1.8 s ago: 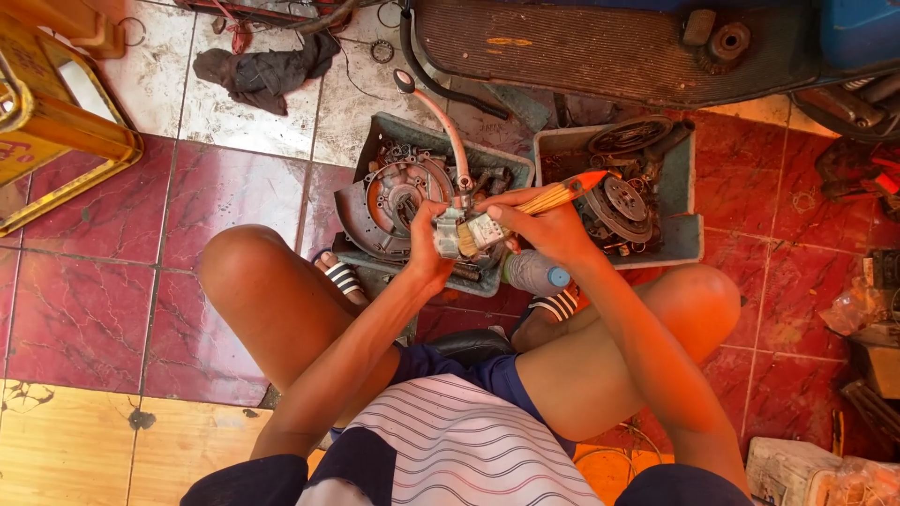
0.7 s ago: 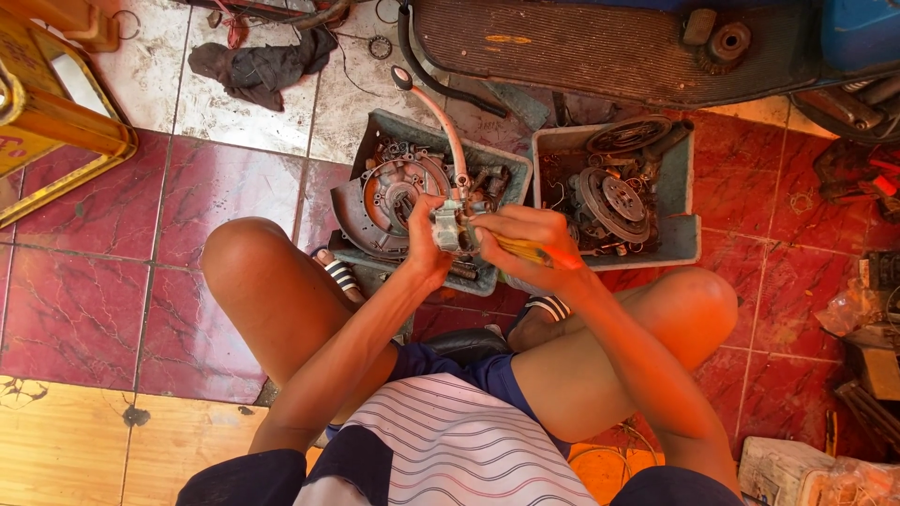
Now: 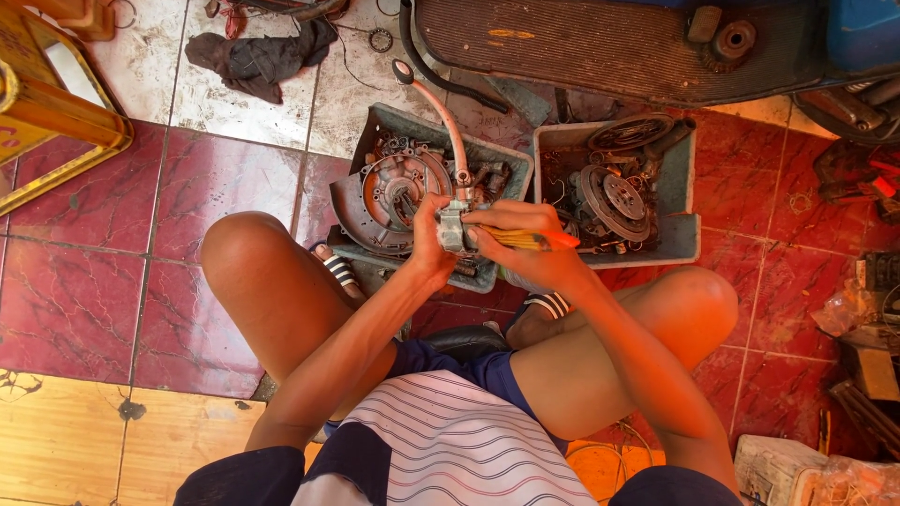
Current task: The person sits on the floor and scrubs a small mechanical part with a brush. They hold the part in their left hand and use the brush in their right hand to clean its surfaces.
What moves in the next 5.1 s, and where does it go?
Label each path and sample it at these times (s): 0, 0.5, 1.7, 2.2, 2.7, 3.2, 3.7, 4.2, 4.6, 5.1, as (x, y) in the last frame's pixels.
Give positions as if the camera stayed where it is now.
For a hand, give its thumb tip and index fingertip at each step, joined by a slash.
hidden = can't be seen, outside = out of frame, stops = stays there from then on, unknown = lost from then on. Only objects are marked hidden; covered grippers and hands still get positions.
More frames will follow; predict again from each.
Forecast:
yellow paintbrush with orange tip: (517, 239) (507, 243) (517, 218) (504, 259) (514, 244) (528, 224) (559, 206) (528, 231) stops
left hand: (446, 196)/(459, 206) (444, 191)/(458, 201) (440, 191)/(463, 193) (446, 194)/(446, 187) (442, 195)/(456, 196) (457, 191)/(463, 191) (457, 195)/(468, 202) (453, 193)/(457, 197) stops
right hand: (472, 227)/(461, 220) (463, 228)/(458, 216) (495, 209)/(497, 203) (491, 238)/(490, 263) (503, 231)/(473, 226) (500, 209)/(477, 212) (558, 178)/(522, 187) (517, 200)/(489, 208) (508, 203)/(487, 211) (510, 195)/(488, 206)

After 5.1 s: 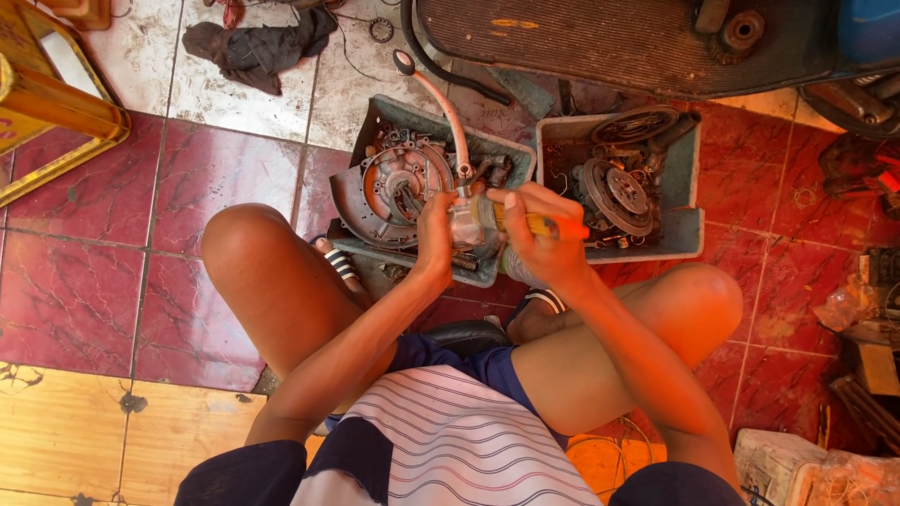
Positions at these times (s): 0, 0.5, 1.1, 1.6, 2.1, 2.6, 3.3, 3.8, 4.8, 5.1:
small silver metal engine part: (467, 225) (460, 221) (448, 213) (454, 217) (471, 223) (472, 225) (450, 218) (451, 226) (450, 224) (462, 224)
yellow paintbrush with orange tip: (526, 221) (514, 237) (485, 251) (527, 223) (529, 217) (532, 215) (531, 212) (519, 233) (555, 224) (541, 223)
left hand: (454, 188)/(459, 193) (452, 182)/(442, 191) (425, 189)/(445, 202) (442, 190)/(452, 202) (463, 197)/(441, 195) (471, 196)/(462, 195) (441, 186)/(462, 198) (448, 192)/(463, 191) (445, 188)/(462, 202) (459, 190)/(462, 202)
right hand: (512, 190)/(489, 202) (488, 213)/(472, 232) (473, 236)/(463, 232) (507, 204)/(487, 207) (507, 188)/(499, 201) (503, 183)/(496, 189) (502, 194)/(484, 199) (478, 220)/(467, 223) (540, 197)/(534, 237) (518, 198)/(521, 231)

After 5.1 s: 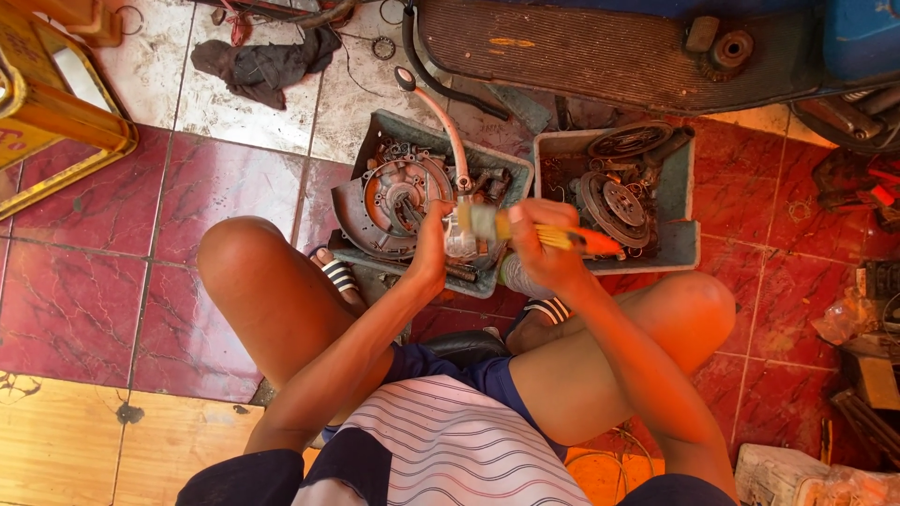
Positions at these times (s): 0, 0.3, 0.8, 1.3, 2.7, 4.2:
small silver metal engine part: (461, 233) (464, 231) (474, 232) (453, 239) (472, 235) (478, 240)
yellow paintbrush with orange tip: (539, 232) (520, 226) (524, 217) (531, 243) (534, 224) (528, 218)
left hand: (459, 200)/(462, 212) (451, 203)/(456, 210) (437, 213)/(450, 213) (452, 196)/(487, 200) (465, 205)/(483, 186) (470, 196)/(465, 195)
right hand: (516, 208)/(519, 240) (506, 204)/(510, 239) (504, 194)/(502, 222) (502, 228)/(510, 263) (518, 202)/(509, 239) (523, 195)/(513, 226)

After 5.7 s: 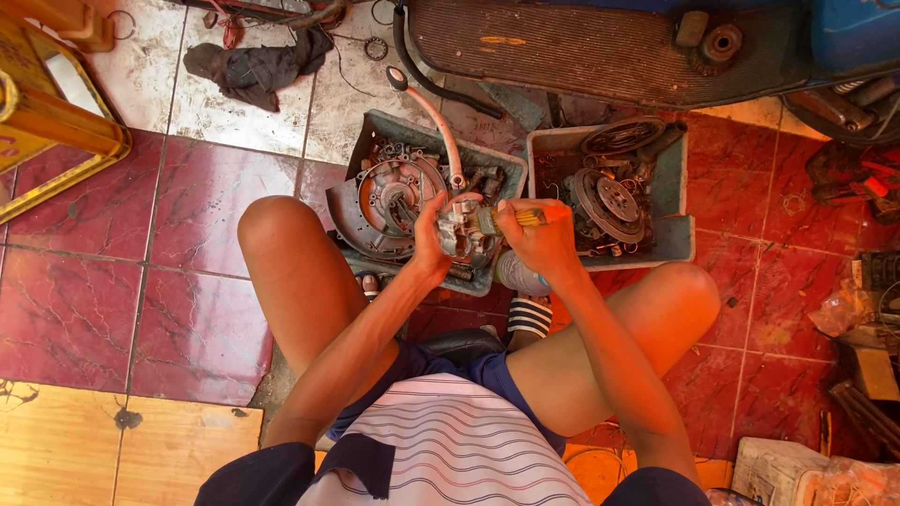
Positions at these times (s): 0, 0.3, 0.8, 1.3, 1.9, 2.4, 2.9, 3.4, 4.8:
yellow paintbrush with orange tip: (515, 218) (516, 216) (499, 232) (519, 214) (517, 223) (524, 219) (523, 218) (520, 215) (518, 204)
left hand: (457, 181)/(468, 179) (457, 187)/(469, 178) (434, 187)/(462, 180) (441, 190)/(468, 184) (434, 193)/(468, 180) (438, 193)/(468, 181) (446, 185)/(469, 177) (456, 182)/(462, 173) (459, 179)/(452, 182)
right hand: (506, 202)/(513, 235) (500, 199)/(499, 231) (484, 203)/(494, 233) (504, 194)/(503, 229) (485, 204)/(491, 233) (481, 210)/(484, 210) (486, 206)/(493, 217) (492, 198)/(497, 213) (495, 197)/(506, 218)

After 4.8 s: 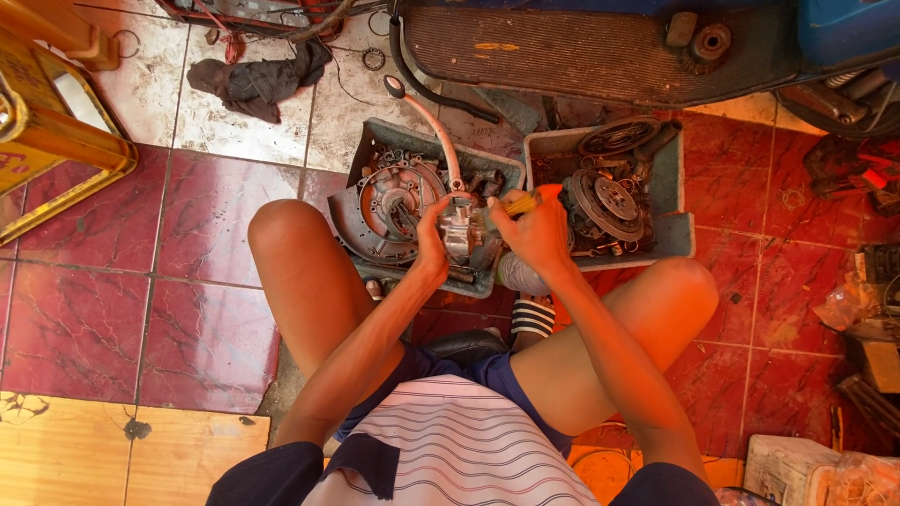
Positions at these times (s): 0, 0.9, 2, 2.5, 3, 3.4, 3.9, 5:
small silver metal engine part: (461, 229) (445, 218) stops
yellow paintbrush with orange tip: (515, 205) (504, 213) (496, 235) (513, 237) (507, 222) (491, 227) (500, 237) (498, 238)
left hand: (456, 182)/(449, 187) (425, 189)/(428, 206) (421, 186)/(441, 196) (423, 183)/(444, 195) (430, 198)/(449, 205) (428, 191)/(430, 211) (431, 195)/(458, 193) (431, 192)/(453, 206)
right hand: (492, 200)/(503, 219) (483, 205)/(490, 204) (472, 231)/(468, 217) (485, 242)/(479, 229) (473, 223)/(472, 207) (448, 232)/(458, 229) (470, 228)/(475, 233) (482, 222)/(475, 250)

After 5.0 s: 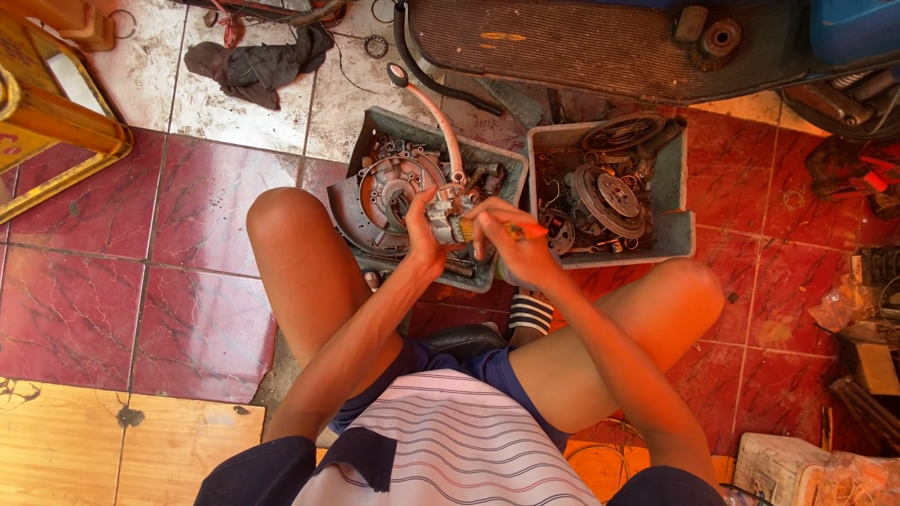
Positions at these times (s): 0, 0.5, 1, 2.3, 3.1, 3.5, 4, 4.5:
small silver metal engine part: (449, 214) (447, 213) (448, 212) (461, 221) (460, 227) (466, 228) (459, 227) (456, 225)
yellow paintbrush with orange tip: (501, 231) (496, 232) (517, 207) (498, 218) (489, 225) (496, 224) (495, 225) (507, 228)
left hand: (432, 183)/(455, 197) (430, 181)/(430, 195) (428, 182)/(447, 195) (449, 194)/(461, 215) (453, 201)/(466, 215) (459, 198)/(475, 213) (455, 199)/(445, 217) (450, 190)/(447, 206)
right hand: (485, 215)/(477, 243) (476, 222)/(475, 249) (532, 186)/(509, 213) (494, 202)/(479, 221) (475, 209)/(469, 235) (487, 205)/(477, 231) (484, 212)/(471, 209) (498, 207)/(488, 218)

